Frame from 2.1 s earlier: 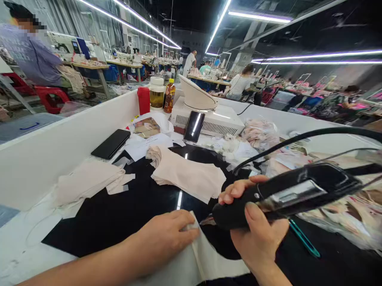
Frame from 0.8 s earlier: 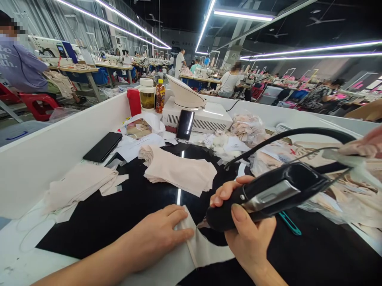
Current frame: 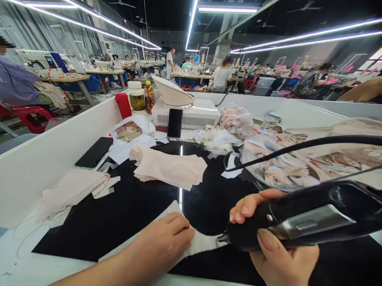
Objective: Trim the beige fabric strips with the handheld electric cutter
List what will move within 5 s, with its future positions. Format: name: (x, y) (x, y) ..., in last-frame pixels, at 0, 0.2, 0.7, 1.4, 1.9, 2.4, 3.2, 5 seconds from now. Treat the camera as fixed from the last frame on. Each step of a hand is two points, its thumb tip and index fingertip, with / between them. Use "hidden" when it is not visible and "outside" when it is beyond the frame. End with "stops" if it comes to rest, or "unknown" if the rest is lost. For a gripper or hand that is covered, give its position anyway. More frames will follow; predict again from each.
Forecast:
black handheld electric cutter: (304, 216) (303, 217) (253, 194) (260, 199) (299, 206) (312, 217) (286, 209) (293, 190)
beige fabric piece: (164, 237) (164, 237) (165, 239) (164, 240) (163, 238) (160, 240) (161, 242) (176, 171)
left hand: (189, 239)/(198, 239) (185, 241)/(195, 239) (186, 242)/(197, 239) (183, 242)/(197, 240) (183, 241)/(196, 237) (198, 245)/(200, 253) (200, 250)/(206, 241) (162, 144)/(165, 137)
right hand: (261, 224)/(264, 200) (260, 224)/(264, 202) (225, 202)/(231, 181) (232, 209)/(238, 185) (253, 207)/(259, 186) (255, 221)/(262, 196) (238, 213)/(246, 192) (190, 171)/(189, 170)

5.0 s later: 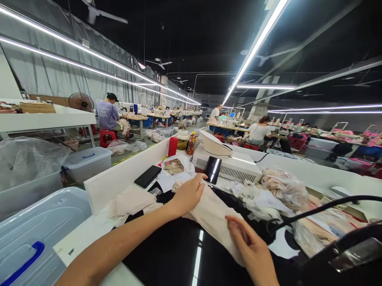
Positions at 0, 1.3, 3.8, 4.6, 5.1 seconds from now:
beige fabric piece: (133, 199) (148, 213) (175, 262) (176, 268) (176, 265)
left hand: (203, 184)/(206, 179) (165, 201)/(162, 211) outside outside outside
right hand: (228, 223)/(225, 221) (196, 246)/(184, 241) (222, 252)/(227, 257) outside/(238, 276) (326, 274)/outside

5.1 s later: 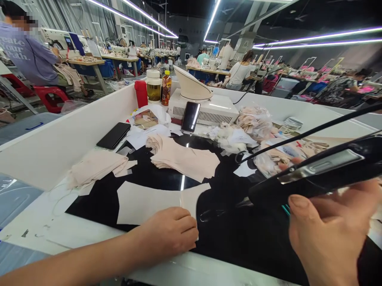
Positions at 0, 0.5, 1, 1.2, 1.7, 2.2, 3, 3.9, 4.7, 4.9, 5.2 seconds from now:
black handheld electric cutter: (322, 172) (307, 201) (292, 226) (293, 226) (289, 221) (288, 223) (282, 223) (279, 222) (281, 220) (278, 213) (278, 215)
left hand: (197, 240)/(194, 238) (199, 239)/(195, 237) (197, 234)/(192, 239) (197, 233)/(190, 239) (197, 232)/(191, 239) (198, 226)/(195, 230) (196, 225)/(195, 230) (195, 237)/(196, 231) stops
right hand: (280, 185)/(328, 163) (264, 199)/(279, 177) (255, 235)/(259, 199) (256, 235)/(259, 199) (250, 231)/(257, 196) (248, 230)/(256, 199) (247, 230)/(256, 197) (248, 229)/(258, 196) (253, 224)/(262, 194) (249, 219)/(258, 192) (246, 222)/(255, 193)

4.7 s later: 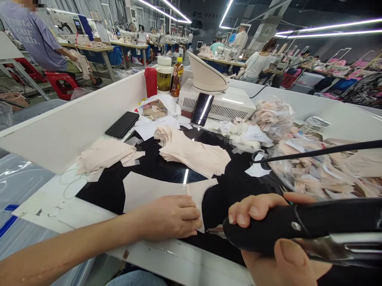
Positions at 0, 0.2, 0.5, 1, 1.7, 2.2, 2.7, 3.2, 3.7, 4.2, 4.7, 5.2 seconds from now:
black handheld electric cutter: (322, 233) (319, 224) (319, 226) (323, 231) (345, 227) (349, 197) (308, 186) (324, 193) (313, 189) (312, 189) (314, 190) (321, 193)
beige fabric piece: (165, 195) (164, 195) (165, 195) (165, 194) (164, 196) (161, 206) (159, 208) stops
left hand: (200, 232)/(201, 225) (200, 233)/(201, 226) (201, 232)/(203, 226) (200, 232)/(203, 226) (195, 235)/(200, 228) (203, 240)/(210, 235) (210, 219)/(212, 220) (206, 216)/(209, 213) (214, 223)/(216, 216) (212, 222)/(214, 212) stops
right hand: (282, 232)/(291, 198) (276, 226)/(286, 195) (272, 228)/(282, 196) (275, 227)/(286, 198) (293, 224)/(300, 193) (287, 188)/(304, 175) (269, 186)/(282, 171) (280, 194)/(287, 176) (272, 190)/(282, 174) (270, 189)/(283, 173) (271, 190)/(283, 174) (276, 193)/(286, 175)

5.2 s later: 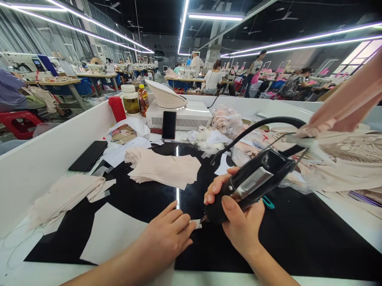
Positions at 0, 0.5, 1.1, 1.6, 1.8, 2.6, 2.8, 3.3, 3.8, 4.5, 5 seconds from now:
black handheld electric cutter: (249, 184) (247, 181) (248, 181) (251, 188) (252, 189) (266, 194) (268, 188) (244, 186) (255, 188) (269, 198) (263, 199)
left hand: (195, 236)/(196, 225) (194, 236)/(196, 226) (194, 237)/(195, 226) (193, 235)/(195, 224) (193, 236)/(196, 225) (185, 241)/(188, 234) (186, 242)/(188, 235) (187, 241)/(188, 234) (186, 242)/(189, 235) (185, 242)/(189, 235) (180, 241)/(187, 226)
right hand: (221, 193)/(230, 174) (220, 190)/(229, 173) (219, 187)/(229, 173) (223, 195)/(233, 178) (223, 195)/(232, 179) (231, 200)/(240, 181) (231, 196)/(239, 177) (215, 191)/(224, 176) (222, 192)/(232, 177) (231, 204)/(237, 184) (228, 204)/(236, 186)

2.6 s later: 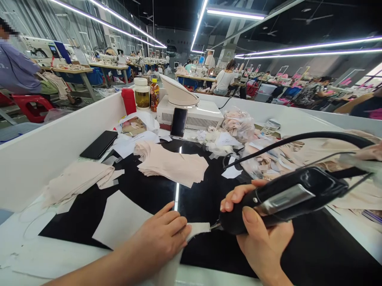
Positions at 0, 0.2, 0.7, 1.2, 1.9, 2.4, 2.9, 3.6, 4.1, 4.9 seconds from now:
black handheld electric cutter: (282, 200) (286, 194) (258, 190) (270, 193) (287, 204) (279, 205) (302, 225) (313, 246) (315, 250) (301, 243)
left hand: (188, 236)/(191, 230) (188, 237)/(190, 231) (189, 236)/(190, 230) (188, 237)/(191, 231) (187, 237)/(191, 231) (183, 235)/(190, 222) (165, 235)/(183, 228) (189, 248)/(184, 236) outside/(198, 246) (190, 272)/(187, 236)
right hand: (243, 202)/(254, 185) (245, 198)/(253, 180) (227, 191)/(237, 177) (234, 193)/(245, 179) (244, 206)/(251, 187) (240, 205)/(249, 189) (248, 225)/(261, 202) (252, 241)/(268, 215) (257, 245)/(269, 216) (256, 242)/(268, 213)

